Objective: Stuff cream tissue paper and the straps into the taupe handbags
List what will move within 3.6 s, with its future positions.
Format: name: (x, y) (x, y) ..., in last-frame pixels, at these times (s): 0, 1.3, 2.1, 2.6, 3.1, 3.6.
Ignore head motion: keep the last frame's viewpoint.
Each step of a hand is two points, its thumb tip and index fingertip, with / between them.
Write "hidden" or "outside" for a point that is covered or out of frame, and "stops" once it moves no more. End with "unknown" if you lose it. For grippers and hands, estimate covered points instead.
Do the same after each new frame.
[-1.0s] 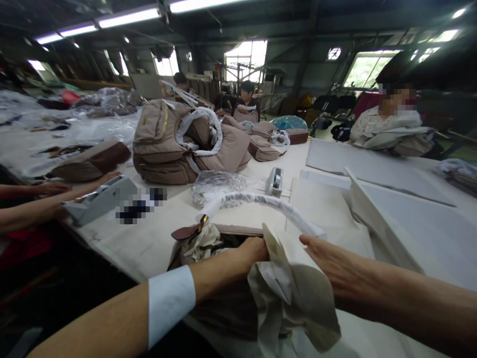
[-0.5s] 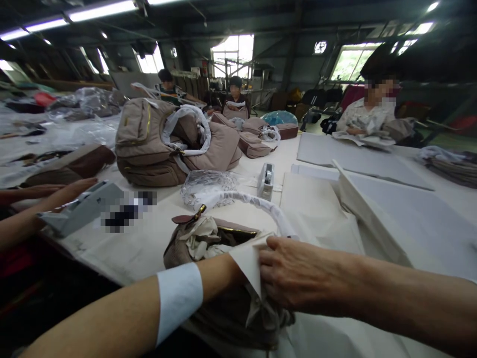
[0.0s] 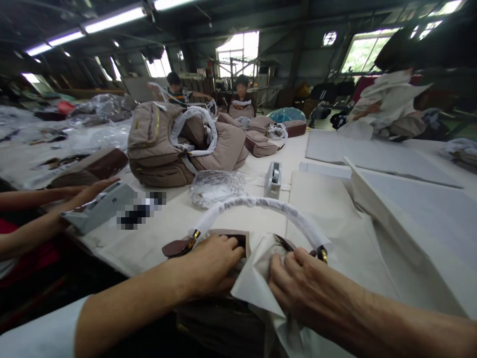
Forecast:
taupe handbag with gold zippers and wrapped handle: (235, 288) (234, 292) (234, 291) (230, 265) (230, 265) (219, 265)
crumpled cream tissue paper: (259, 276) (234, 269) (238, 270) (238, 252) (236, 251) (217, 246)
left hand: (239, 278)/(240, 265) (177, 295)/(180, 291) (172, 296)/(171, 301) (189, 268)/(188, 271) (189, 257)/(191, 254) (282, 255)/(283, 259)
right hand: (279, 294)/(270, 282) (290, 289)/(280, 284) (288, 283)/(296, 288) (283, 261)/(288, 272) (296, 250)/(302, 222) (287, 242)/(285, 232)

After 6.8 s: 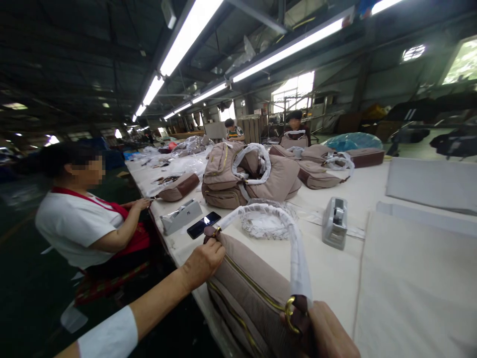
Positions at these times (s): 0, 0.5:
left hand: (221, 251)/(220, 257) (216, 219)/(214, 223)

